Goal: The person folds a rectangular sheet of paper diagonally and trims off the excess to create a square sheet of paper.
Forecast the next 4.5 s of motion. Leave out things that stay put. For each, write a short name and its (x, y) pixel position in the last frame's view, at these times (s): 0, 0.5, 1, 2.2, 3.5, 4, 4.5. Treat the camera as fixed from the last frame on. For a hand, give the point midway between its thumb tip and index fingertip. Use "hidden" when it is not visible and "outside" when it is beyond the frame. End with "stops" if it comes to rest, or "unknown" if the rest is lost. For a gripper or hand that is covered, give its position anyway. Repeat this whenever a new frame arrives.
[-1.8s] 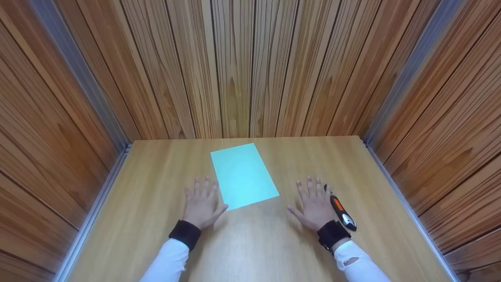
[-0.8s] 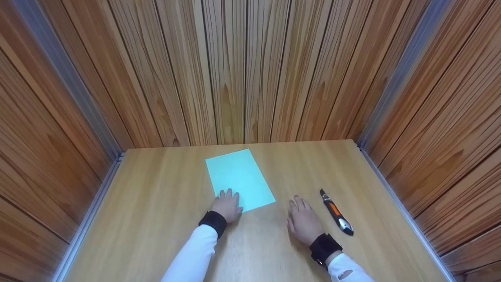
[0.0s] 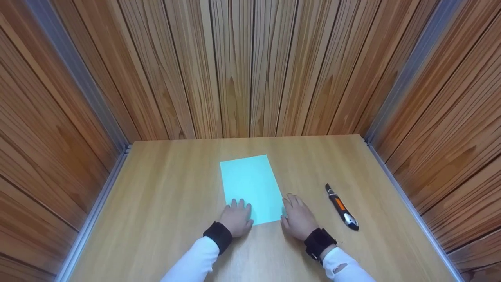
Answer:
light green sheet of paper: (251, 190) (256, 199) (257, 206) (256, 212) (254, 205) (253, 207) (251, 203)
left hand: (254, 213) (264, 226) (258, 219) (255, 225) (247, 223) (243, 219) (243, 218)
right hand: (286, 207) (271, 215) (272, 221) (270, 232) (268, 222) (269, 222) (280, 218)

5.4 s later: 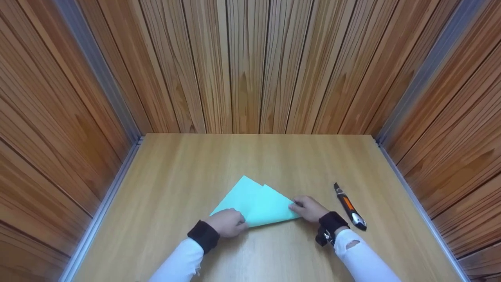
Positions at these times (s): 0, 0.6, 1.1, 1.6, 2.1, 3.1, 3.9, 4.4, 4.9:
left hand: (247, 229) (261, 204) (263, 207) (263, 209) (264, 209) (268, 211) stops
right hand: (296, 208) (292, 203) (291, 203) (291, 204) (297, 207) (303, 214) (272, 205) (274, 213) (272, 212)

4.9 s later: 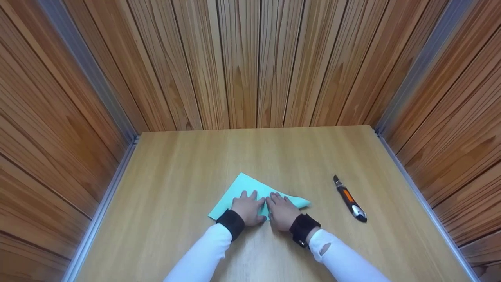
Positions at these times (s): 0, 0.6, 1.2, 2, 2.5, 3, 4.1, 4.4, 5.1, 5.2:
left hand: (270, 208) (269, 209) (268, 212) (267, 225) (270, 228) (273, 226) (271, 230) stops
right hand: (271, 207) (272, 208) (272, 208) (272, 208) (272, 208) (274, 214) (279, 223) (279, 223) (289, 219) (291, 219)

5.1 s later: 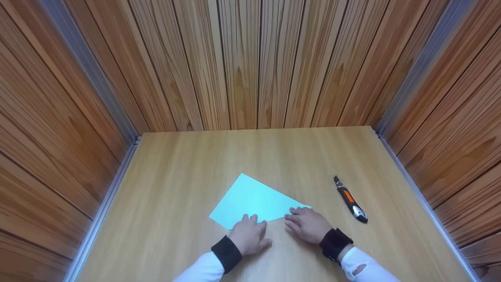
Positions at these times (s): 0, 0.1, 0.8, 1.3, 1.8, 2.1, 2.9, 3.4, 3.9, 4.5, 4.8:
light green sheet of paper: (253, 202) (253, 202) (253, 202) (253, 202) (253, 202) (254, 202) (267, 199) stops
left hand: (272, 232) (272, 232) (264, 237) (263, 236) (263, 236) (264, 237) (266, 206) (268, 203) stops
right hand: (290, 220) (291, 219) (294, 219) (301, 220) (300, 220) (301, 225) (296, 251) (294, 230) (295, 192) (284, 190) (283, 191)

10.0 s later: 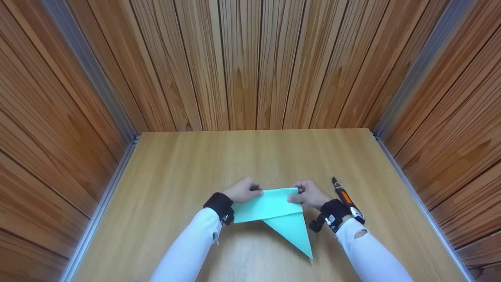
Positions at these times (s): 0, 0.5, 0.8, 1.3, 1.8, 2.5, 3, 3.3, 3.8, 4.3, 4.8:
light green sheet of paper: (278, 213) (278, 217) (279, 217) (277, 219) (276, 218) (274, 213) (274, 212) (274, 210) (274, 213) (273, 216) (272, 197)
left hand: (267, 194) (270, 198) (273, 198) (267, 199) (263, 197) (255, 193) (249, 192) (246, 191) (245, 192) (244, 187) (246, 182)
right hand: (290, 197) (283, 199) (277, 199) (275, 201) (279, 200) (286, 194) (287, 192) (290, 192) (294, 196) (297, 203) (300, 193)

